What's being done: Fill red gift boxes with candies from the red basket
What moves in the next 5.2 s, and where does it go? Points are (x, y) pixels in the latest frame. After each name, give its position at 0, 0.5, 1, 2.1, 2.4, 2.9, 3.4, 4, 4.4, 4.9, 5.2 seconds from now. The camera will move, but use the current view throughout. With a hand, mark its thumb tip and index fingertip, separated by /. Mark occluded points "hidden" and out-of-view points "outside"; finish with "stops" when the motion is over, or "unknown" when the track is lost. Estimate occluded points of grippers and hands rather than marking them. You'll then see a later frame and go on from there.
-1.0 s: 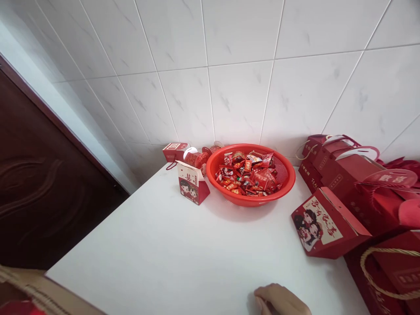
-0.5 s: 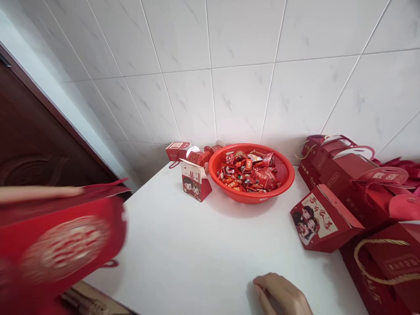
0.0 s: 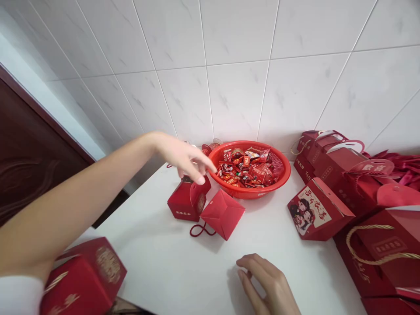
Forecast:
red gift box with dark red cord handle: (222, 214) (240, 221) (250, 227) (236, 228) (237, 227) (238, 229) (235, 233) (237, 238) (235, 224) (234, 219) (234, 219)
red gift box with gold emblem and tan rope handle: (89, 276) (150, 235) (153, 230) (169, 190) stops
red gift box with round gold emblem: (188, 199) (197, 183) stops
left hand: (206, 187)/(216, 175) (224, 176)/(229, 164) (151, 241)/(164, 202) (228, 211)/(234, 199) (237, 204)/(228, 218) (239, 201)/(236, 213) (212, 225)/(234, 199) (215, 233)/(232, 201) (216, 216)/(227, 195) (224, 188)/(232, 186) (231, 186)/(232, 184)
right hand: (244, 270)/(236, 269) (248, 266)/(242, 259) (251, 244)/(264, 209) (238, 225)/(235, 204) (235, 223)/(229, 221) (245, 214)/(245, 209) (249, 209)/(251, 230) (250, 261)/(250, 206) (242, 236)/(261, 195) (253, 178)/(255, 170) (244, 173)/(245, 174)

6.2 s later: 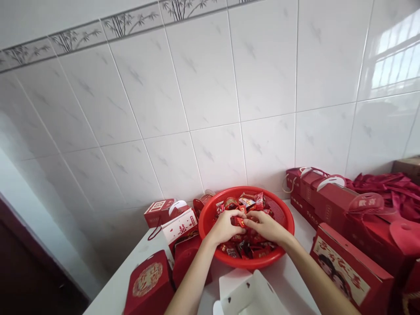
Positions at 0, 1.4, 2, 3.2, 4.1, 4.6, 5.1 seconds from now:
handful of red-wrapped candies: hidden (258, 219) (251, 212) (265, 204) stops
left hand: (245, 233)/(249, 219) (252, 261)/(261, 247) (249, 218)/(254, 211) (262, 252)/(271, 248) (252, 247)/(258, 243) (253, 224)/(244, 223) (241, 221)/(248, 215)
right hand: (244, 221)/(243, 226) (255, 217)/(254, 214) (251, 211)/(251, 214) (263, 206)/(267, 203) stops

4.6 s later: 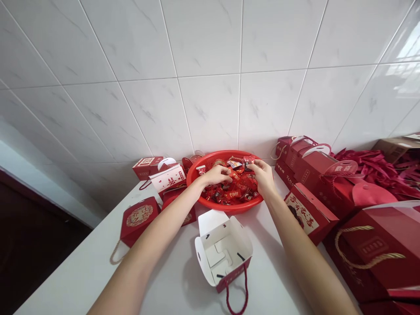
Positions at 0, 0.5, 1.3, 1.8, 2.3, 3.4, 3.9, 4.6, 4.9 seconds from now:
handful of red-wrapped candies: (248, 164) (249, 164) (262, 160) (253, 161) (244, 164) (252, 163) stops
left hand: (234, 180)/(227, 179) (225, 177)/(232, 174) (242, 193)/(250, 182) (241, 163)/(240, 163) unknown
right hand: (247, 165)/(248, 162) (249, 164)/(251, 162) (259, 161)/(264, 161) (253, 158)/(255, 162) (248, 160)/(252, 163) (259, 158)/(262, 161) stops

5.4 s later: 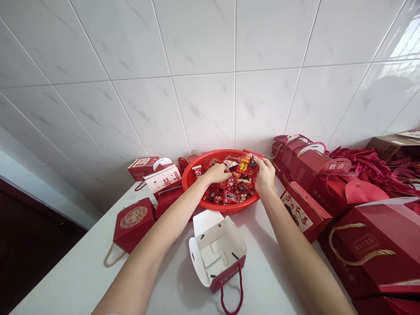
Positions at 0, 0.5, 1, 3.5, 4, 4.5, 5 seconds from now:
red gift box with dark red cord handle: (218, 251) (218, 251) (218, 251) (223, 262) (222, 257) (226, 253) (230, 252)
handful of red-wrapped candies: (248, 162) (248, 162) (248, 162) hidden (217, 267) (221, 257) (225, 264)
left hand: (228, 175)/(227, 180) (232, 186)/(233, 178) (234, 172)/(229, 172) (199, 243)/(194, 241) (196, 240)/(193, 240) (200, 243)/(201, 234) (212, 258)/(210, 241)

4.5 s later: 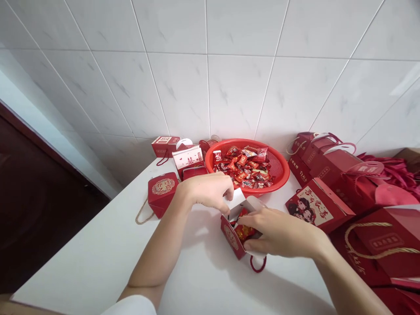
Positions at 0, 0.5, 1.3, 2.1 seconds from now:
left hand: (228, 214)/(227, 207) (240, 227)/(236, 214) (246, 235)/(253, 203) (245, 247)/(247, 215)
right hand: (251, 242)/(250, 242) (268, 241)/(264, 206) (256, 231)/(249, 213) (268, 254)/(267, 233)

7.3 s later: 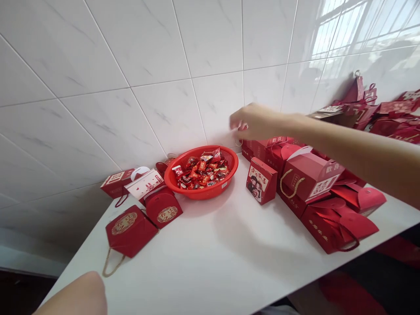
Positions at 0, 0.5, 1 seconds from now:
red gift box with round gold emblem: (163, 207) (163, 207) (156, 212)
right hand: (236, 135)/(233, 134) (168, 256)/(167, 262) (161, 217)/(152, 196)

